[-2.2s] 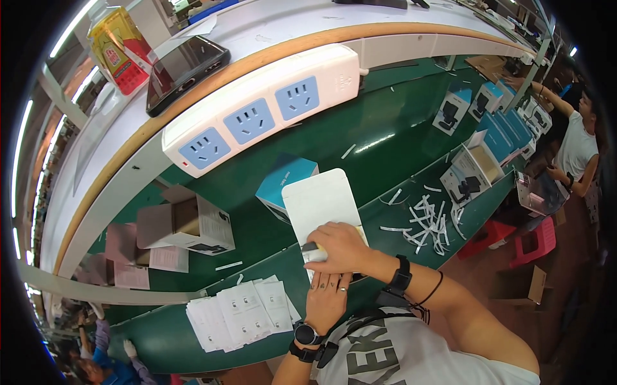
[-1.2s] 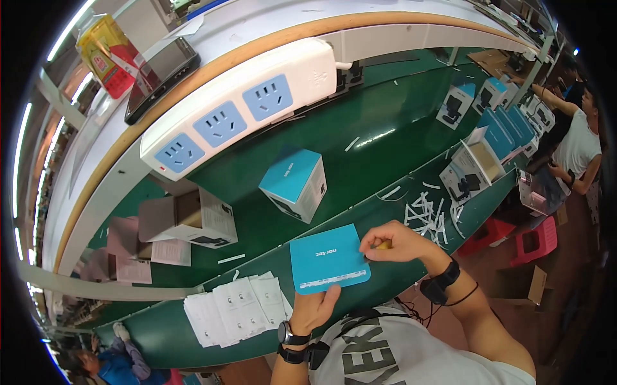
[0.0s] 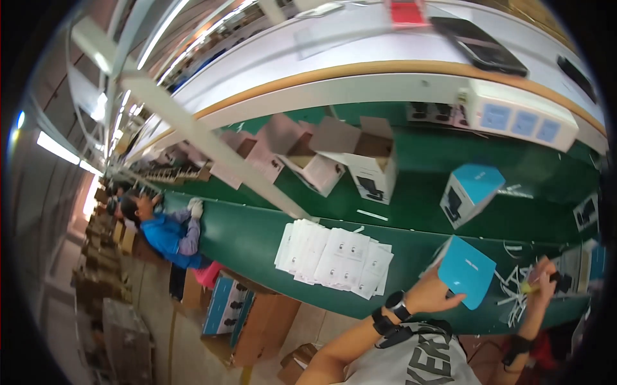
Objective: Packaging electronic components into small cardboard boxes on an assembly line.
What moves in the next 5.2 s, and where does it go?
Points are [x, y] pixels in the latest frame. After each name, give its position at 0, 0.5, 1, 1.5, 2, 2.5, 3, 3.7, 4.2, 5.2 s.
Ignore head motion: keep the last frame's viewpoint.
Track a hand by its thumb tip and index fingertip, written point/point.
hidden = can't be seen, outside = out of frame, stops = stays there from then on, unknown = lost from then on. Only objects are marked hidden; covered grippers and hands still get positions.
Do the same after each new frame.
white product box with teal lid: [463, 271] [460, 268] [461, 275] [458, 271] [460, 272] [462, 272] [479, 267] [501, 184] stops
white product box with teal lid: [366, 164] [366, 164] [366, 164] [366, 164] [366, 164] [366, 164] [366, 164] [366, 164] [398, 179] [447, 256]
yellow utility knife: [528, 285] [479, 304] [467, 316] [452, 321] [462, 312] [468, 309] [487, 311] [490, 324] [483, 323] [483, 322]
left hand: [464, 299]/[469, 282] [448, 296]/[445, 262] [416, 295]/[427, 277] [441, 309]/[464, 282] [443, 304]/[461, 277] [426, 298]/[443, 269] [449, 290]/[470, 249] [467, 168]/[462, 153] [392, 202]/[392, 193] [340, 260]/[330, 260]
right hand: [539, 279]/[541, 272] [462, 306]/[476, 279] [453, 311]/[471, 291] [448, 316]/[458, 296] [455, 312]/[463, 294] [458, 307]/[464, 292] [478, 304]/[482, 293] [483, 317]/[483, 313] [478, 308]/[477, 305] [492, 304]/[490, 300]

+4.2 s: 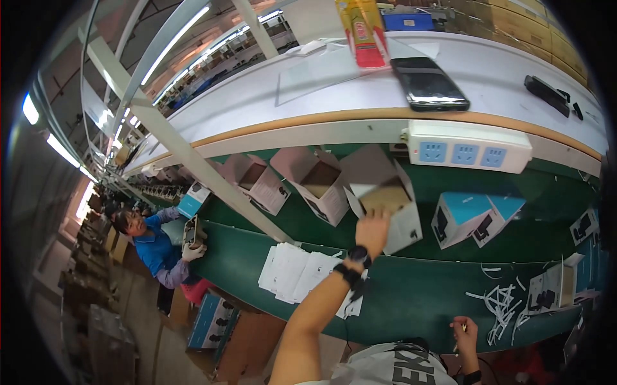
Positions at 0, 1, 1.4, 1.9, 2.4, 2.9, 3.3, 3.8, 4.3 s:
white product box with teal lid: [388, 207] [425, 273] [425, 273] [425, 273] [422, 273] [424, 277] stops
yellow utility knife: [460, 337] [461, 337] [459, 336] [455, 343] [443, 297] [463, 283] [455, 292] [458, 293] [472, 292]
folded white instruction leaflet: hidden [327, 268] [367, 256] [391, 259] hidden hidden hidden hidden hidden
left hand: [381, 226]/[382, 219] [331, 276]/[322, 275] [365, 262]/[361, 251] [394, 270]/[391, 244] [414, 307]/[413, 274] [415, 319]/[429, 291] [414, 319]/[428, 291] [414, 319]/[427, 293] [411, 322]/[421, 298]
right hand: [455, 324]/[455, 321] [469, 321]/[467, 317] [465, 318]/[464, 315] [460, 328]/[460, 324] [438, 294]/[444, 287] [452, 281]/[458, 279] [447, 290]/[454, 286] [446, 293]/[453, 282] [463, 299]/[469, 290]

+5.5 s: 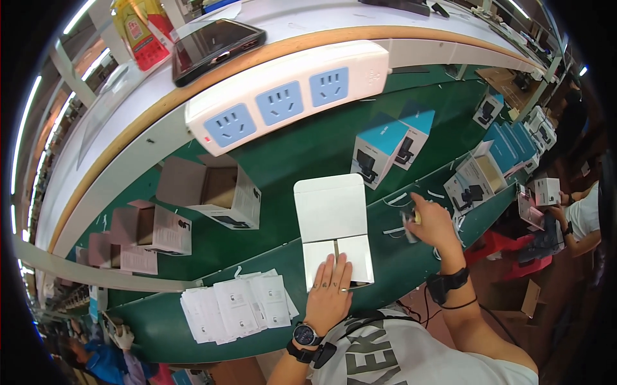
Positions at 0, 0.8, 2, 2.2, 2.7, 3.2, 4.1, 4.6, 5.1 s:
white product box with teal lid: [336, 250] [326, 275] [314, 277] [313, 281] [310, 277] [303, 278] [326, 273] [355, 155] [338, 169]
white product box with teal lid: [223, 194] [223, 194] [223, 194] [223, 194] [223, 194] [223, 194] [223, 194] [223, 194] [245, 190]
yellow utility knife: [417, 218] [327, 271] [382, 290] [365, 295] [356, 298] [345, 308] [336, 293] [409, 293] [383, 301]
left hand: [350, 294]/[349, 263] [335, 298]/[336, 286] [312, 304]/[282, 271] [302, 312]/[281, 277] [297, 309]/[285, 290] [328, 301]/[323, 274] [315, 299]/[303, 260] [356, 167]/[338, 139] [258, 195]/[246, 184]
right hand: [397, 219]/[401, 201] [321, 281]/[320, 274] [367, 297]/[362, 273] [348, 305]/[340, 281] [345, 298]/[340, 284] [338, 304]/[329, 292] [325, 296]/[321, 286] [392, 288]/[389, 284] [369, 288]/[368, 282]

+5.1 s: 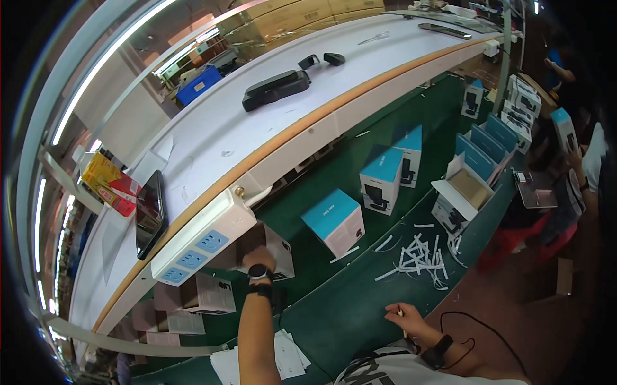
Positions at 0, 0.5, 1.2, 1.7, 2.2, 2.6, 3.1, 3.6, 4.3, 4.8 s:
white product box with teal lid: [265, 252] [303, 304] [310, 301] [310, 301] [310, 301] [310, 308] [313, 307] [315, 309] stops
yellow utility knife: [403, 323] [370, 313] [394, 321] [381, 324] [384, 325] [352, 306] [350, 290] [347, 290] [350, 292] [369, 305]
folded white instruction leaflet: hidden hidden [228, 369] [259, 313] [269, 305] [282, 321] hidden hidden hidden hidden
left hand: [278, 254]/[266, 246] [291, 333]/[291, 329] [239, 364]/[237, 370] [265, 320]/[257, 315] [270, 315]/[253, 305] [297, 331]/[275, 313] [344, 332]/[319, 308] [347, 335]/[323, 312] [350, 339]/[325, 316] [351, 338]/[324, 320]
right hand: [387, 314]/[386, 310] [358, 321]/[357, 308] [387, 308]/[383, 303] [371, 315]/[366, 312] [374, 317]/[369, 314] [334, 312]/[336, 298] [337, 294]/[342, 290] [337, 298]/[341, 293] [335, 297]/[344, 295] [352, 315]/[356, 312]

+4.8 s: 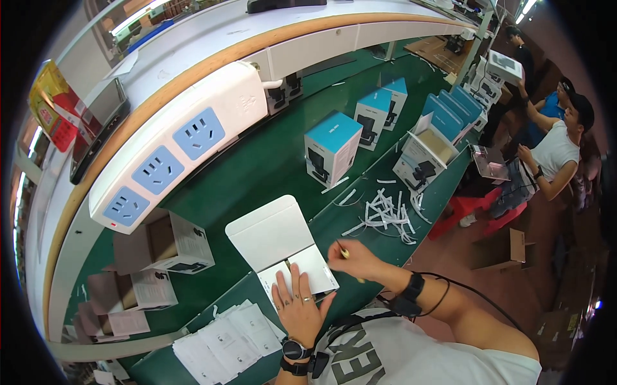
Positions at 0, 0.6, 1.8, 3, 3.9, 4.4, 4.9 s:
white product box with teal lid: [292, 268] [293, 259] [289, 263] [291, 286] [291, 303] [287, 307] [287, 309]
yellow utility knife: [347, 256] [316, 255] [291, 270] [342, 279] [270, 300] [266, 302] [262, 305]
left hand: [333, 294]/[303, 275] [324, 301]/[310, 282] [318, 304]/[305, 292] [305, 309]/[300, 294] [307, 323]/[305, 307] [303, 327]/[301, 310] [303, 329]/[302, 313]
right hand: [330, 267]/[333, 264] [290, 273]/[287, 268] [262, 298]/[260, 289] [329, 286]/[320, 288] [263, 311]/[263, 308] [261, 315]/[262, 312] [255, 317]/[256, 313]

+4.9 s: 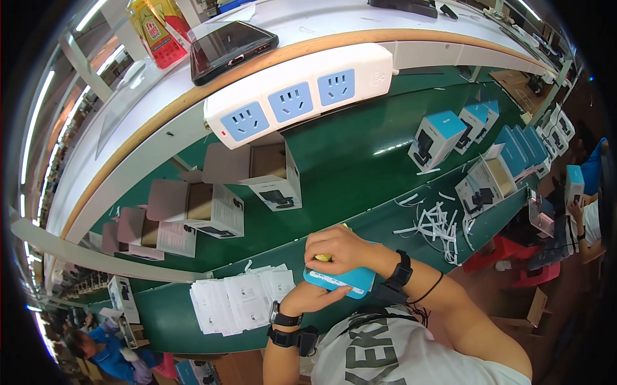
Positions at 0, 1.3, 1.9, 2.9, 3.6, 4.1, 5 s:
white product box with teal lid: [339, 270] [330, 265] [321, 267] [307, 274] [350, 212] [358, 170] [359, 169]
white product box with teal lid: [270, 173] [270, 173] [270, 173] [270, 173] [270, 173] [270, 173] [321, 257]
yellow utility knife: [323, 257] [372, 292] [358, 306] [337, 293] [391, 276] [390, 297] [371, 272]
left hand: [347, 294]/[351, 280] [313, 298]/[301, 279] [339, 294]/[333, 268] [302, 300]/[296, 268] [338, 231]/[329, 190] [356, 170]/[344, 144] [256, 296]/[243, 281]
right hand: [311, 267]/[314, 263] [361, 288]/[359, 275] [352, 300]/[346, 285] [322, 297]/[327, 285] [386, 260]/[388, 251] [393, 281]/[389, 276] [351, 275]/[361, 258]

